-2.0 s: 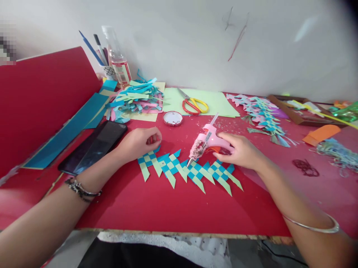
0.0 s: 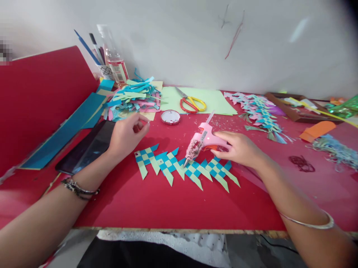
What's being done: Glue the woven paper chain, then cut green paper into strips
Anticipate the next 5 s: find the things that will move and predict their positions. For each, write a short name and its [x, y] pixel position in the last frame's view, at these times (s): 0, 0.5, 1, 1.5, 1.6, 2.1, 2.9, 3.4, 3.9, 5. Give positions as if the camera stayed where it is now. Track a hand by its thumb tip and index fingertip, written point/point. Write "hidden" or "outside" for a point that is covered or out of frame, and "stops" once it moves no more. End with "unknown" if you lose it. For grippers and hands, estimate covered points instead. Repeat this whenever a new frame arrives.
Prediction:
pink hot glue gun: [204, 139] [205, 137] [230, 128] stops
left hand: [147, 125]/[147, 124] [147, 126]/[148, 125] [170, 142]/[170, 143] [183, 153]/[184, 159] [183, 155]/[184, 162] [182, 155]/[185, 159] [167, 138]/[168, 142] [168, 138]/[167, 143] [167, 138]/[167, 143] [153, 136]/[159, 136]
right hand: [213, 150]/[210, 138] [213, 149]/[212, 137] [225, 132]/[233, 129] [190, 159]/[181, 155] [190, 159]/[181, 155] [192, 158]/[185, 158] [187, 167]/[182, 165] [186, 169]/[185, 171] [201, 147]/[202, 150] [171, 110]/[168, 113]

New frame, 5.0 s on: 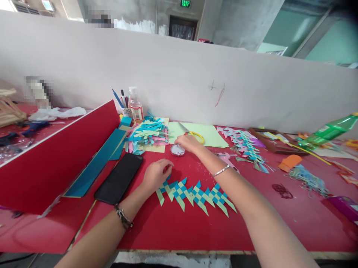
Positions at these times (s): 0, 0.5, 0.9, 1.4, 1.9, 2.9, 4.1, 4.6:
pink hot glue gun: [225, 158] [225, 158] [225, 158] [225, 158] [225, 159] [238, 183] stops
left hand: [169, 168]/[173, 167] [170, 169]/[174, 169] [170, 169]/[173, 169] [173, 171]/[176, 171] [178, 176]/[180, 176] [187, 200]/[194, 196] [186, 199]/[193, 194] [186, 198]/[193, 185]
right hand: [180, 145]/[177, 146] [176, 149]/[176, 145] [180, 143]/[178, 144] [196, 181]/[195, 183] [228, 162]/[233, 158] [237, 198]/[244, 185] [241, 199]/[243, 186] [240, 199]/[246, 187]

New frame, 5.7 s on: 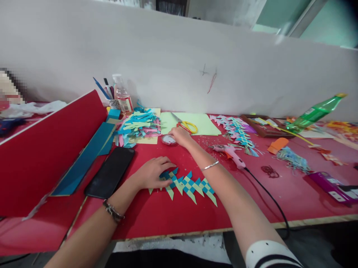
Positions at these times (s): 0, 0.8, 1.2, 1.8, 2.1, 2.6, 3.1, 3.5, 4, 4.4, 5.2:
left hand: [172, 182]/[176, 168] [172, 182]/[176, 170] [173, 182]/[176, 170] [172, 181]/[177, 170] [172, 180]/[176, 170] [172, 180]/[176, 170] [172, 180]/[176, 170] [172, 180]/[176, 170] [172, 180]/[176, 170] [170, 167]/[172, 155] [156, 177]/[155, 162]

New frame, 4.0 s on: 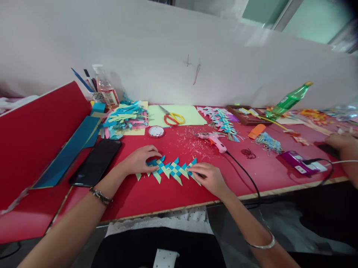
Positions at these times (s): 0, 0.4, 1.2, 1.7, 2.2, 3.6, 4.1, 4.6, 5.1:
blue and green woven paper chain: [169, 170] [169, 170] [168, 168] [169, 167] [165, 164] [152, 149] [152, 121] [152, 158] [153, 157]
left hand: [158, 167]/[162, 158] [155, 154]/[158, 144] [142, 164]/[141, 152] [142, 164]/[141, 160] [133, 160]/[133, 154] [105, 141]/[105, 138] [116, 128]/[114, 118] [147, 164]/[150, 151] [154, 168]/[150, 149]
right hand: [193, 172]/[186, 171] [193, 173]/[185, 172] [204, 163]/[200, 156] [195, 167]/[198, 152] [191, 166]/[189, 157] [188, 161]/[185, 161] [187, 148]/[179, 144] [161, 188]/[156, 173] [161, 188]/[158, 170]

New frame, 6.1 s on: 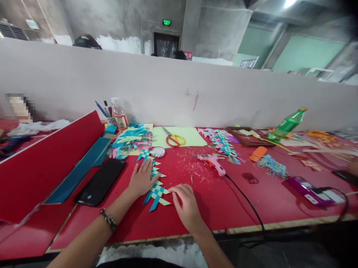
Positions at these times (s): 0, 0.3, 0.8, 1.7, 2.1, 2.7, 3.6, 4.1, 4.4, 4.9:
blue and green woven paper chain: [153, 177] [153, 177] [153, 177] [153, 177] [153, 177] [153, 177] [153, 177] [152, 176] [154, 179] [163, 159]
blue thread tassel with loop: hidden hidden hidden hidden hidden hidden [183, 180] [141, 193] [128, 216] [131, 218]
left hand: [158, 175]/[154, 162] [157, 173]/[153, 161] [156, 171]/[154, 161] [152, 170]/[152, 161] [153, 171]/[153, 162] [153, 171]/[153, 163] [178, 186]/[179, 167] [140, 190]/[147, 197] [135, 193]/[144, 200] [138, 195]/[147, 200]
right hand: [176, 193]/[167, 192] [187, 188]/[180, 186] [233, 168]/[229, 167] [271, 172]/[270, 169] [264, 178]/[258, 176] [260, 177]/[256, 177] [189, 166]/[191, 165] [150, 165]/[154, 158] [148, 168]/[151, 155] [161, 147]/[162, 143]

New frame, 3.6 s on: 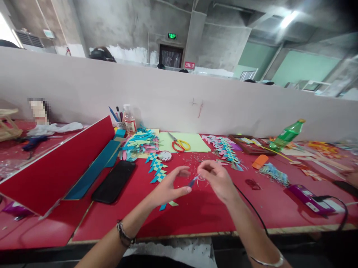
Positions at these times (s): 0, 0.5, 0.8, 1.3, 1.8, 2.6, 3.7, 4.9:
pink hot glue gun: [218, 167] [218, 167] [218, 167] [218, 167] [218, 167] [216, 166] [191, 168] [193, 168]
blue and green woven paper chain: [159, 175] [161, 179] [161, 182] [170, 163] [168, 159] stops
blue thread tassel with loop: [193, 182] [154, 192] [142, 213] [145, 215] [160, 209] [149, 220] [148, 209] [148, 209]
left hand: [189, 187]/[189, 170] [154, 189]/[158, 197] [149, 192]/[156, 200] [152, 194]/[158, 201] [159, 189]/[162, 204] [164, 194]/[166, 205] [164, 191]/[163, 193] [165, 190]/[163, 192]
right hand: [199, 169]/[200, 169] [159, 167]/[163, 161] [156, 171]/[159, 158] [169, 151]/[170, 147] [162, 172]/[158, 176] [207, 173]/[209, 169] [190, 176]/[194, 167] [192, 175]/[194, 166]

